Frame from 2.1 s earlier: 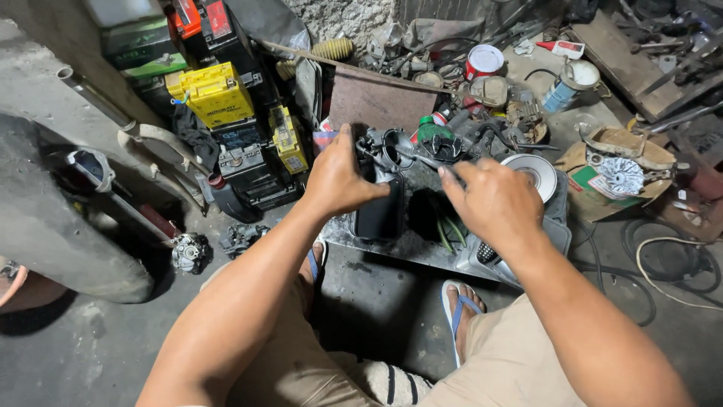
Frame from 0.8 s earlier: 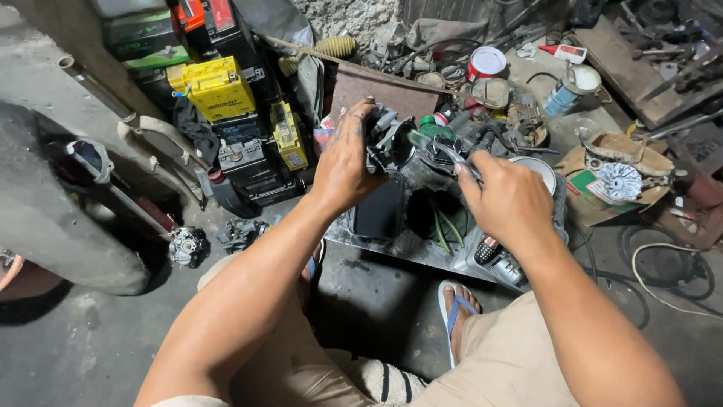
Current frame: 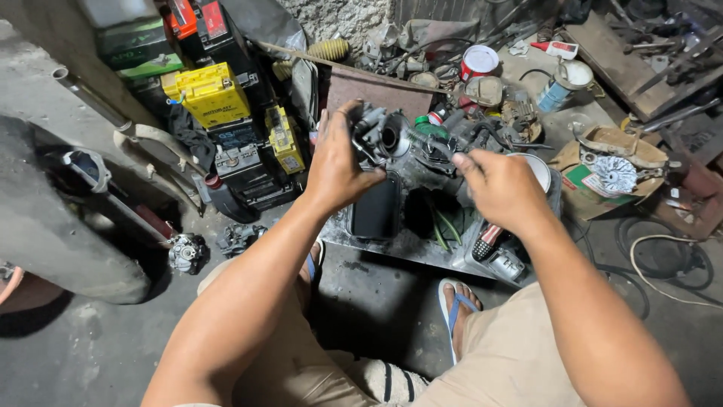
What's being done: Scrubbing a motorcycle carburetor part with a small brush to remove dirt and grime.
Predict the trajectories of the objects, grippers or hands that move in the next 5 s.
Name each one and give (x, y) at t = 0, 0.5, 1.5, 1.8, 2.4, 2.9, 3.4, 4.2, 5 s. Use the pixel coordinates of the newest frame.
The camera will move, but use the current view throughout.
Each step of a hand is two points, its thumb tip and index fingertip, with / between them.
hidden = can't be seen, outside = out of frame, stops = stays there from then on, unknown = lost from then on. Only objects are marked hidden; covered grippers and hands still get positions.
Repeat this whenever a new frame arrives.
silver carburetor body: (380, 136) (366, 134) (369, 141) (366, 140) (369, 136) (380, 140) stops
small toothbrush-style brush: (445, 155) (426, 186) (419, 213) (417, 208) (443, 140) (437, 143) (436, 140) (422, 145) (426, 150)
left hand: (381, 173)/(359, 106) (389, 163)/(351, 128) (379, 137)/(349, 144) (357, 125)/(357, 146) (374, 130)/(358, 139) (388, 137)/(366, 141) (392, 139)/(363, 138) (407, 160)/(359, 110) (391, 165)/(347, 94)
right hand: (464, 162)/(469, 180) (442, 195)/(441, 186) (428, 217)/(433, 210) (428, 215)/(432, 210) (456, 155)/(463, 159) (451, 154)/(457, 161) (449, 152)/(455, 159) (439, 161)/(446, 159) (441, 164)/(453, 162)

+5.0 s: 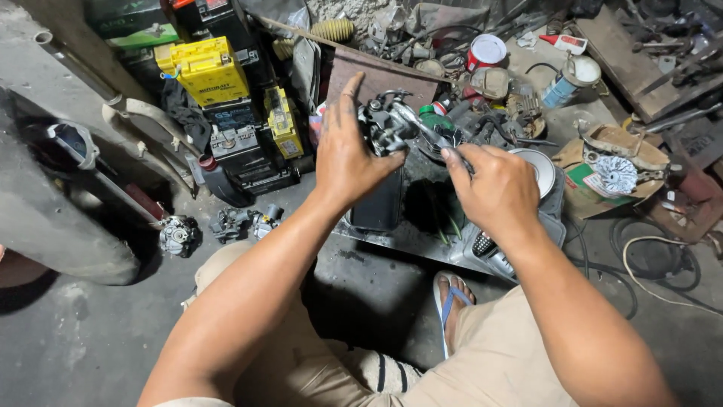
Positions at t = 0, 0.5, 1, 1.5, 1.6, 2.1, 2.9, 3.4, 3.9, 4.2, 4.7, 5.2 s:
silver carburetor body: (384, 125) (384, 134) (388, 136) (391, 137) (394, 139) (391, 138) (390, 137) (390, 133) (381, 128) (376, 121) (364, 114) (360, 124)
left hand: (397, 153)/(356, 75) (406, 165)/(358, 85) (401, 165)/(365, 105) (405, 163)/(363, 99) (406, 167)/(364, 102) (405, 168)/(364, 102) (402, 169)/(370, 87) (402, 171)/(374, 81) (405, 154)/(349, 83) (404, 143)/(339, 81) (380, 101)/(333, 96) (346, 100)/(338, 116)
right hand: (449, 154)/(462, 153) (441, 164)/(455, 162) (460, 154)/(473, 156) (458, 160)/(467, 162) (455, 162)/(463, 159) (446, 164)/(460, 164) (453, 164)/(465, 167) (448, 167)/(459, 163) (444, 161)/(453, 155) stops

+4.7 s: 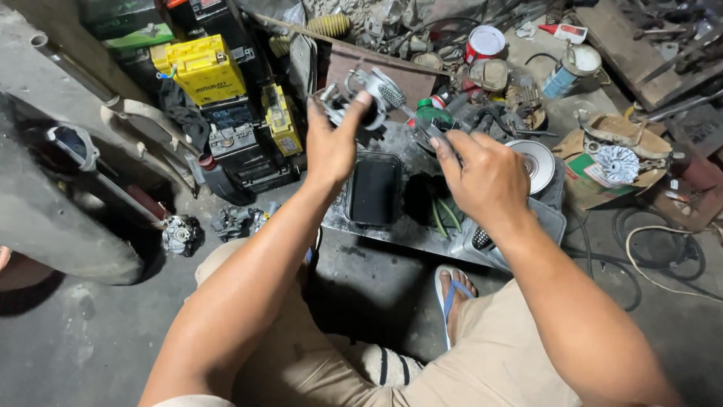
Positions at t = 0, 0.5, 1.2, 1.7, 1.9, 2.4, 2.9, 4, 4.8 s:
small toothbrush-style brush: (424, 125) (423, 129) (421, 128) (425, 116) (429, 120) (423, 120) (438, 119) (463, 110) (408, 201)
left hand: (373, 90)/(327, 87) (339, 90)/(333, 108) (336, 87)/(349, 101) (341, 92)/(352, 105) (325, 90)/(355, 96) (335, 86)/(360, 98) (335, 83)/(356, 98) (326, 81)/(352, 97) (312, 78)/(352, 91)
right hand: (438, 147)/(446, 141) (437, 150)/(446, 143) (443, 147)/(443, 143) (441, 136)/(445, 130) (447, 138)/(449, 133) (440, 135)/(444, 135) (455, 134)/(466, 132) (475, 122)/(484, 131) (420, 205)/(429, 206)

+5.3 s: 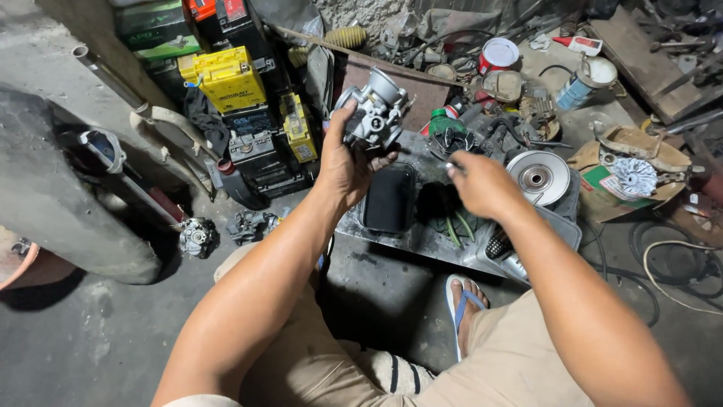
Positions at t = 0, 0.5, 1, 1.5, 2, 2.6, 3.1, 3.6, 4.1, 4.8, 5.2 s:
small toothbrush-style brush: (436, 158) (440, 124) (440, 129) (441, 134) (444, 132) (452, 139) (447, 147) (445, 146) (439, 149) (444, 148) (450, 143)
left hand: (350, 97)/(377, 111) (393, 112)/(375, 116) (354, 95)/(372, 112) (375, 103)/(354, 113) (375, 104)/(353, 101) (387, 114)/(353, 98) (399, 119)/(352, 97) (401, 115)/(352, 98) (392, 113)/(349, 97) (401, 118)/(348, 96) (404, 120)/(350, 94)
right hand: (454, 176)/(453, 166) (450, 137)/(454, 136) (453, 143)/(456, 147) (459, 150)/(465, 152) (463, 149)/(465, 148) (467, 159)/(482, 149) (463, 163)/(472, 159) (462, 159)/(470, 159) (451, 166)/(463, 158) (457, 163)/(465, 158) (464, 159)/(474, 152)

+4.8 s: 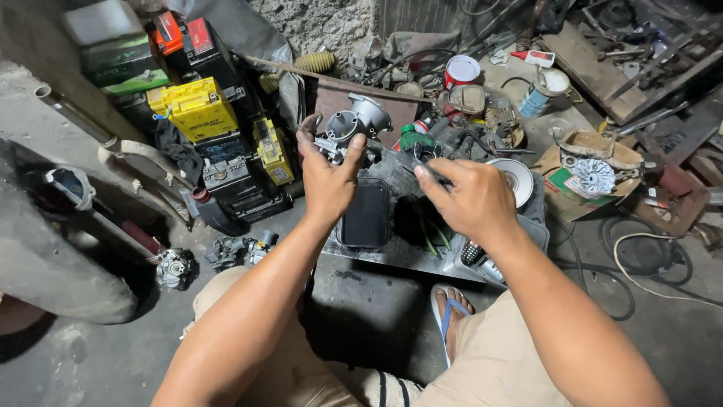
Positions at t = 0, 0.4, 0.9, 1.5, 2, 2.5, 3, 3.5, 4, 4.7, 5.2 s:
small toothbrush-style brush: (409, 162) (414, 157) (414, 161) (412, 161) (408, 162) (412, 159) (424, 140) (415, 152) (410, 151) (417, 143) (416, 143)
left hand: (366, 136)/(315, 118) (369, 137)/(317, 116) (375, 137)/(317, 114) (373, 137)/(315, 115) (371, 136)/(315, 116) (371, 136)/(312, 115) (346, 126)/(313, 117) (313, 115)/(328, 123) (321, 117)/(325, 120) (337, 125)/(338, 132) (330, 126)/(351, 135)
right hand: (422, 175)/(430, 170) (428, 171)/(438, 164) (427, 176)/(434, 175) (426, 175)/(435, 173) (421, 178)/(432, 174) (426, 175)/(435, 170) (439, 158)/(444, 156) (430, 164)/(438, 164) (425, 166)/(432, 164) (432, 160)/(434, 157) (430, 159)/(435, 155)

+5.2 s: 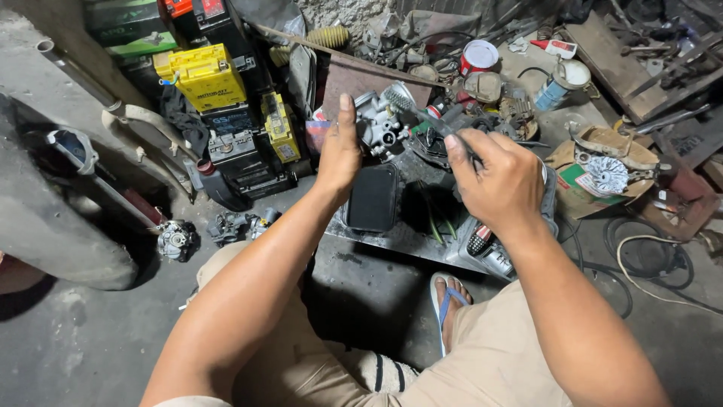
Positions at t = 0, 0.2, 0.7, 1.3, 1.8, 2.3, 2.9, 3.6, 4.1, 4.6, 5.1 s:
silver carburetor body: (381, 120) (399, 137) (400, 140) (390, 126) (390, 132) (380, 125) (383, 121) (383, 119) (375, 115) (365, 110) (375, 114)
small toothbrush-style brush: (438, 127) (431, 141) (422, 145) (446, 133) (434, 141) (436, 138) (438, 146) (441, 147) (443, 142) (443, 134) (429, 134)
left hand: (350, 103)/(368, 115) (371, 107)/(375, 121) (376, 109)/(370, 124) (366, 109)/(363, 123) (369, 109)/(365, 118) (342, 110)/(365, 118) (362, 118)/(360, 109) (370, 117)/(356, 98) (354, 106)/(348, 103) (329, 81)/(343, 105) (347, 85)/(351, 107)
right hand: (452, 145)/(457, 140) (441, 154)/(451, 149) (432, 161)/(447, 154) (455, 149)/(468, 145) (452, 159)/(467, 156) (452, 160)/(464, 154) (452, 164)/(466, 158) (460, 167)/(468, 159) (461, 162)/(472, 157) (459, 156)/(466, 152) (443, 152)/(447, 148)

